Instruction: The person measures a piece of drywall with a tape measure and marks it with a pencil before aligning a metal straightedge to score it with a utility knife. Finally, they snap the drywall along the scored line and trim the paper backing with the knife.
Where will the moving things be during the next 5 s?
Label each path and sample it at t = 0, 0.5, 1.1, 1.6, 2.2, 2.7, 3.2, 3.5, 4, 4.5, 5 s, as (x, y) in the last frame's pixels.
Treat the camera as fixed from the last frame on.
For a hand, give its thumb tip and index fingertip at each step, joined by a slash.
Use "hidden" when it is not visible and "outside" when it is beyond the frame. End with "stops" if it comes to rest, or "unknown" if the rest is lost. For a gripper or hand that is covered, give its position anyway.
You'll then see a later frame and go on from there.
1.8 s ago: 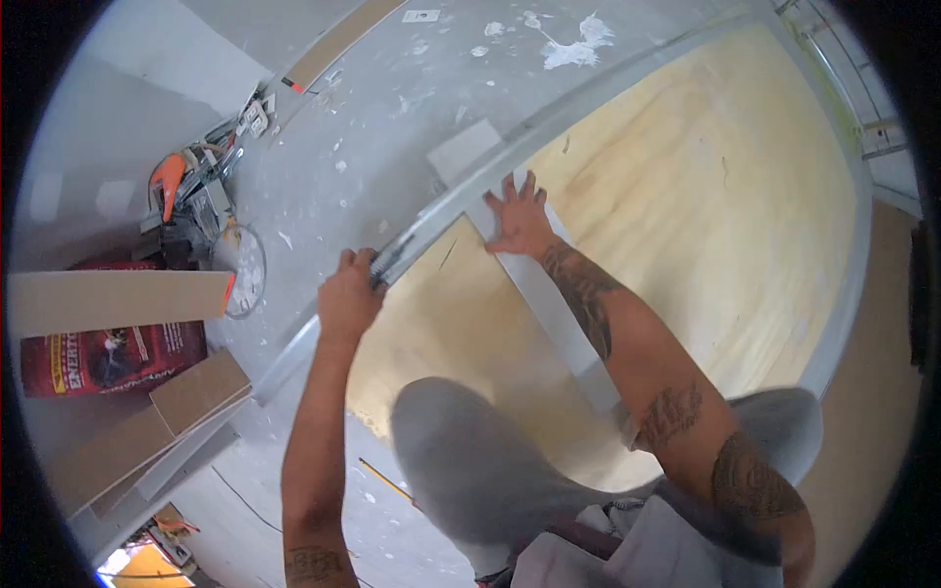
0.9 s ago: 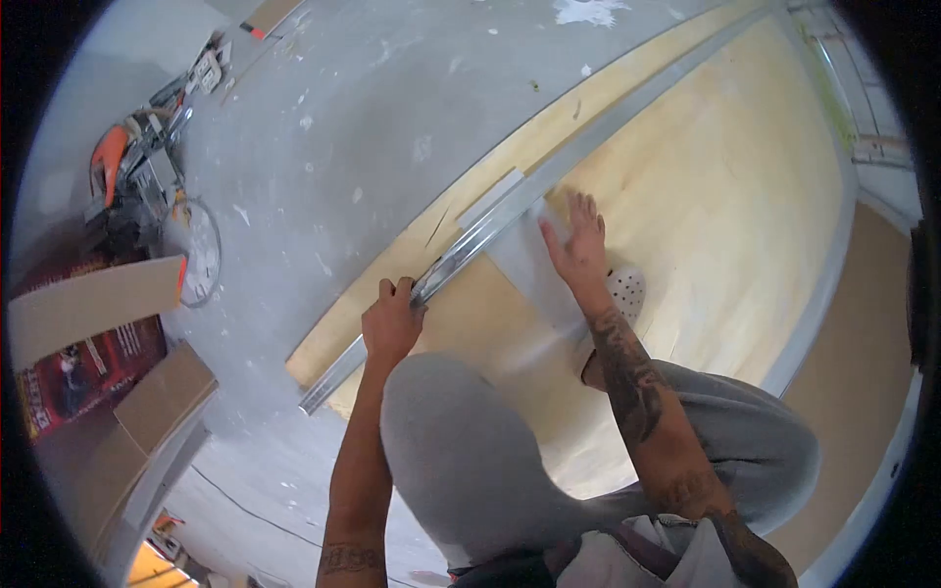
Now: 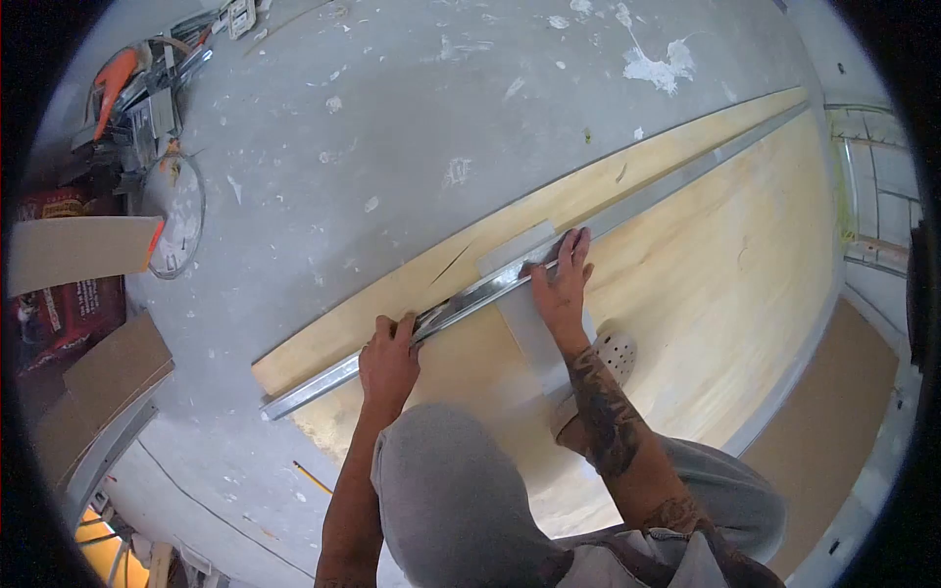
right hand: (536, 263)/(575, 228) (536, 264)/(570, 227) (537, 263)/(567, 226) (536, 263)/(567, 225) (535, 263)/(567, 225) (536, 263)/(568, 226) (535, 262)/(566, 226) (535, 262)/(566, 227) (535, 261)/(563, 227) (533, 261)/(567, 225) (498, 279)/(572, 228)

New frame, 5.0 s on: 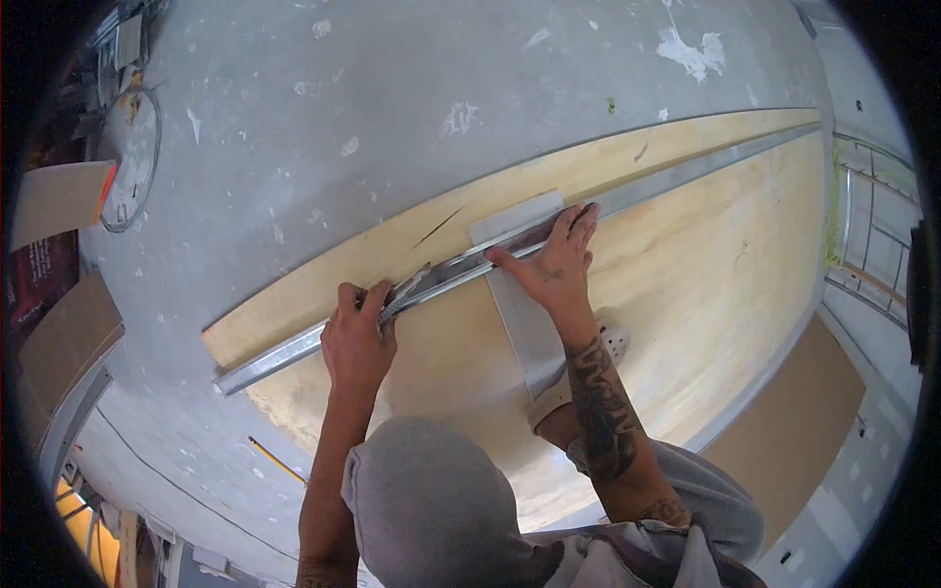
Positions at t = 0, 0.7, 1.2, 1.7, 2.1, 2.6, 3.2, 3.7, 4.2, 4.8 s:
long metal straightedge: (526, 238) (520, 213) (511, 219) (495, 228) (481, 233) (502, 216) (485, 224) (509, 185) (460, 113) (439, 66)
drywall piece with orange end: (529, 316) (529, 316) (529, 316) (529, 316) (529, 316) (529, 316) (529, 316) (529, 316) (529, 316) (557, 327)
silver utility knife: (406, 287) (559, 207) (550, 219) (497, 249) (473, 254) (558, 215) (470, 259) (383, 300) (230, 334) (299, 234)
left hand: (390, 319)/(385, 282) (552, 219)/(535, 205) (538, 227)/(522, 218) (483, 255)/(471, 240) (455, 269)/(440, 253) (545, 222)/(530, 206) (456, 269)/(441, 255) (385, 320)/(372, 285) (239, 344)/(212, 312) (299, 245)/(289, 214)
right hand: (493, 251)/(584, 204) (506, 237)/(584, 202) (515, 236)/(584, 204) (495, 250)/(588, 203) (497, 250)/(587, 205) (496, 244)/(585, 205) (496, 252)/(589, 205) (546, 272)/(615, 235) (602, 129)/(567, 134) (540, 410)/(587, 355)

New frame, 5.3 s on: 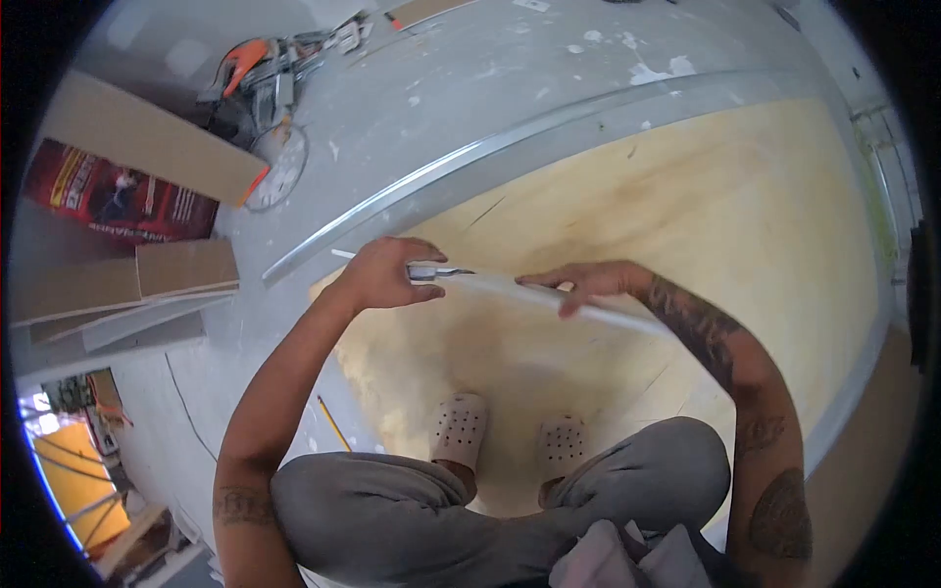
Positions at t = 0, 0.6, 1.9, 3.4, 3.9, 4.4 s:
drywall piece with orange end: (503, 290) (403, 314) (462, 278) (451, 317) (444, 334) (447, 334)
silver utility knife: (432, 272) (322, 317) (343, 305) (537, 219) (498, 256) (405, 352)
left hand: (428, 287)/(439, 258) (321, 334)/(316, 322) (354, 308)/(340, 298) (532, 241)/(527, 235) (492, 279)/(485, 273) (391, 374)/(385, 365)
right hand: (562, 321)/(519, 270) (504, 275)/(504, 263) (590, 230)/(560, 179) (592, 235)/(544, 184) (594, 235)/(546, 185) (567, 236)/(519, 198)

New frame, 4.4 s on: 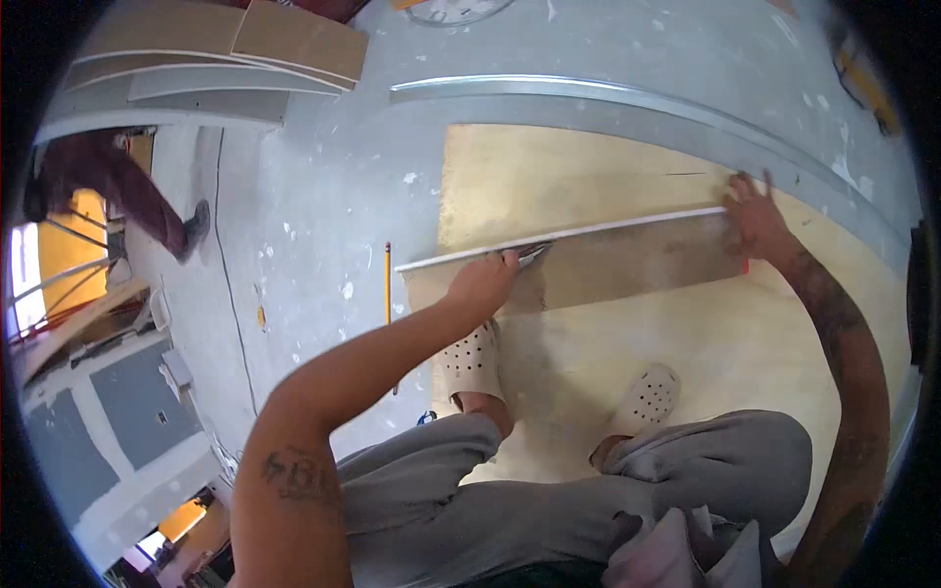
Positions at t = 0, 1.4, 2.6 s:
silver utility knife: (529, 254) (355, 264) (109, 57)
narrow drywall strip: hidden (630, 142) (183, 24)
left hand: (500, 269)/(498, 255) (368, 280)/(362, 275) (145, 13)/outside
right hand: (737, 253)/(723, 190) (700, 167)/(704, 143) (678, 182)/(684, 134)

